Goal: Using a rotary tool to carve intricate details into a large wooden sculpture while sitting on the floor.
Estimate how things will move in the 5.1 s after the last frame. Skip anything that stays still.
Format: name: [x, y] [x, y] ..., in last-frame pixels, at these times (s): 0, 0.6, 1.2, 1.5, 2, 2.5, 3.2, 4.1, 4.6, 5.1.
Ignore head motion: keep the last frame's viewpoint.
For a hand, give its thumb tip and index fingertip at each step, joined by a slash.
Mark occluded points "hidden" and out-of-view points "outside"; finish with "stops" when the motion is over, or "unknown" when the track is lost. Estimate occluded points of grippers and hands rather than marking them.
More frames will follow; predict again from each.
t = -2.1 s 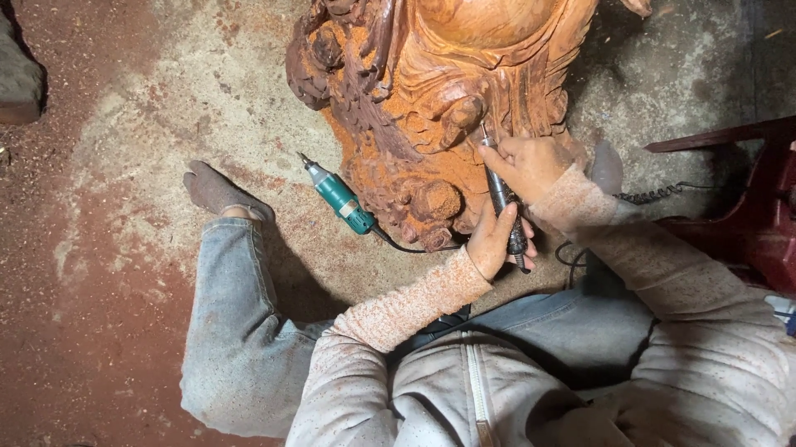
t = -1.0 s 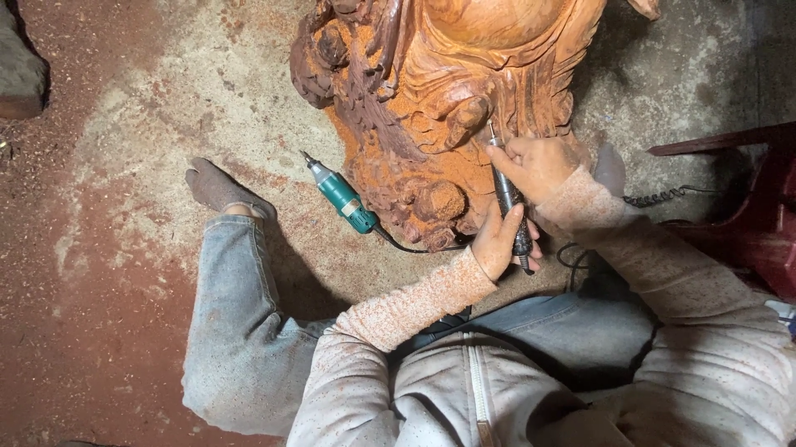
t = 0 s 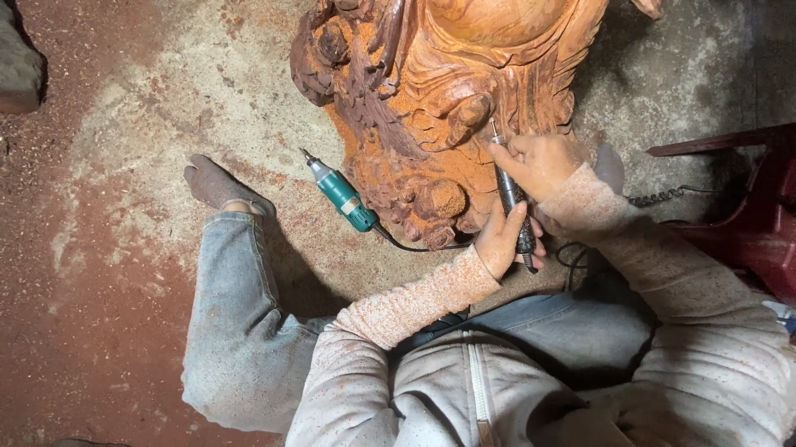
black rotary carving tool: [514, 202] [518, 207] [527, 223] [531, 231] [529, 225] [524, 223] [526, 224] [533, 224] [532, 221] [529, 219]
left hand: [518, 203]/[520, 203] [523, 208]/[524, 207] [547, 236]/[542, 222] [551, 237]/[547, 217] [548, 232]/[541, 212] [545, 231]/[534, 211] [547, 229]/[536, 213] [546, 224]/[540, 221] [550, 223]/[543, 216] [545, 219]/[539, 215]
right hand: [496, 138]/[520, 174] [496, 155]/[525, 181] [500, 175]/[514, 200] [497, 181]/[510, 205] [488, 173]/[500, 198] [490, 171]/[500, 198] [489, 174]/[504, 197] [489, 168]/[506, 191] [496, 165]/[504, 189] [488, 166]/[498, 189]

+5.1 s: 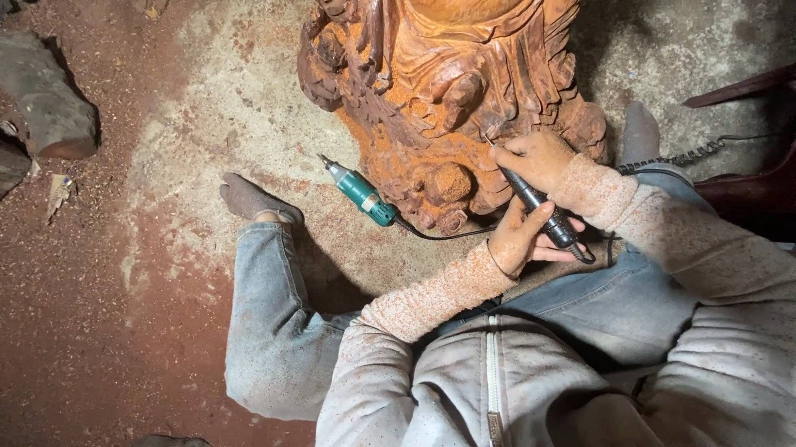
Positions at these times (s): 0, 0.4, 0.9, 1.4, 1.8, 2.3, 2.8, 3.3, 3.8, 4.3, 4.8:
left hand: [551, 202]/[548, 199] [552, 199]/[549, 197] [555, 194]/[550, 189] [553, 191]/[550, 185] [552, 191]/[546, 180] [555, 188]/[552, 174] [557, 199]/[558, 186] [559, 191]/[557, 172] [561, 188]/[559, 170] [560, 190]/[558, 175] [558, 191]/[554, 180]
right hand: [490, 156]/[505, 178] [490, 154]/[504, 179] [490, 149]/[503, 175] [487, 148]/[503, 174] [483, 146]/[505, 176] [488, 146]/[502, 173] [490, 158]/[510, 184] [493, 149]/[509, 172] [494, 139]/[520, 169] stops

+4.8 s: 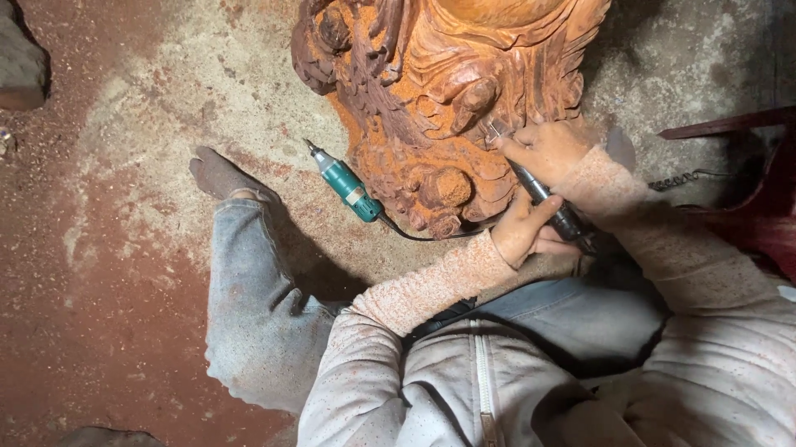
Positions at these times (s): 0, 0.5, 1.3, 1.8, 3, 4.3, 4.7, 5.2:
black rotary carving tool: [542, 195] [547, 199] [703, 249] [532, 196] [537, 188] [531, 195] stops
left hand: [558, 198]/[551, 186] [566, 196]/[560, 191] [721, 262]/[738, 236] [541, 218]/[528, 185] [574, 196]/[565, 198] [565, 194]/[556, 201] [564, 194]/[556, 200] [569, 192]/[563, 196]
right hand: [501, 138]/[521, 172] [501, 148]/[527, 174] [612, 151]/[611, 179] [533, 139]/[530, 153] [514, 134]/[513, 149] [508, 145]/[512, 161] [506, 145]/[513, 160] [514, 143]/[519, 154]

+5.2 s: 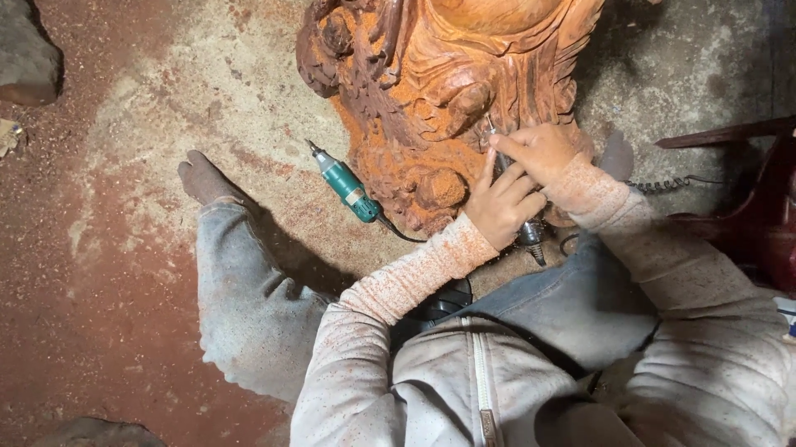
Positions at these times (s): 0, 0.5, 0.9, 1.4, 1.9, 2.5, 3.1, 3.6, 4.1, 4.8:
right hand: [497, 144]/[503, 156] [498, 148]/[504, 159] [495, 151]/[503, 167] [490, 154]/[503, 173] [490, 151]/[503, 171] [491, 153]/[501, 171] [498, 150]/[508, 171] [494, 153]/[502, 172] stops

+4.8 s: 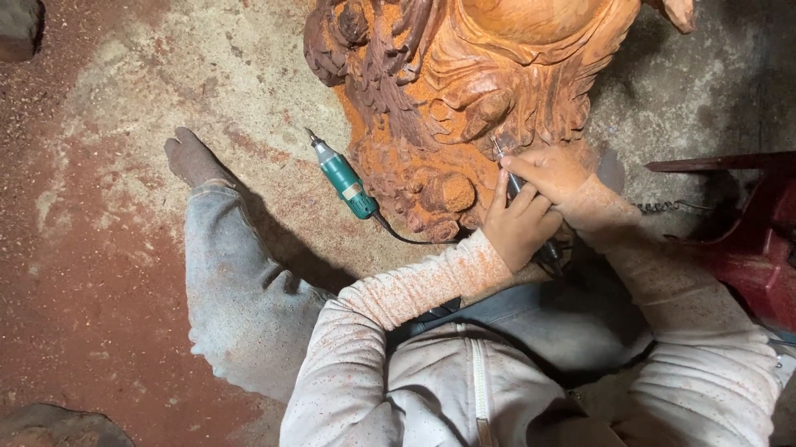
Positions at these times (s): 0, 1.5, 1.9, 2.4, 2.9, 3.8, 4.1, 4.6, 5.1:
left hand: [563, 202]/[554, 212] [572, 221]/[564, 221] [569, 224]/[562, 224] [572, 223]/[565, 223] [569, 218]/[562, 219] stops

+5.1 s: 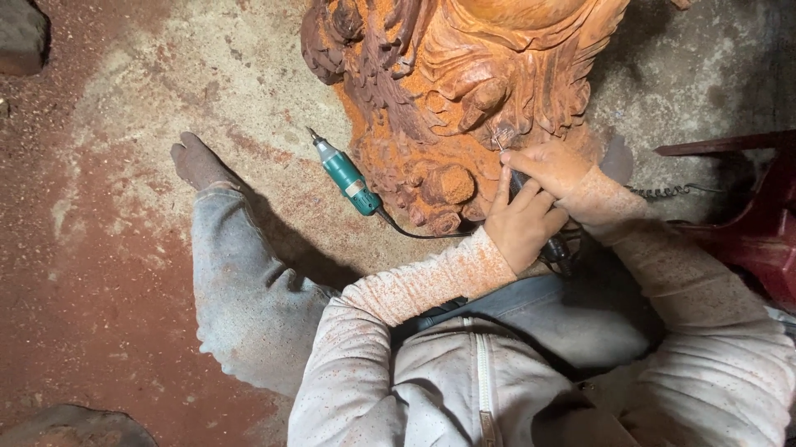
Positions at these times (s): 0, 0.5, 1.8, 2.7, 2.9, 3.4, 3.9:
black rotary carving tool: [532, 206] [531, 209] [528, 206] [533, 212] [552, 213] [543, 193] [523, 202]
left hand: [564, 208]/[561, 213] [557, 211]/[560, 214] [555, 207]/[557, 207] [558, 207]/[557, 210] [567, 214]/[584, 197] [568, 204]/[567, 197] [559, 216]/[549, 219]
right hand: [506, 156]/[510, 183] [505, 155]/[506, 172] [497, 151]/[500, 163] [493, 165]/[500, 176] [529, 154]/[523, 158] [522, 144]/[537, 166] [517, 162]/[512, 176]

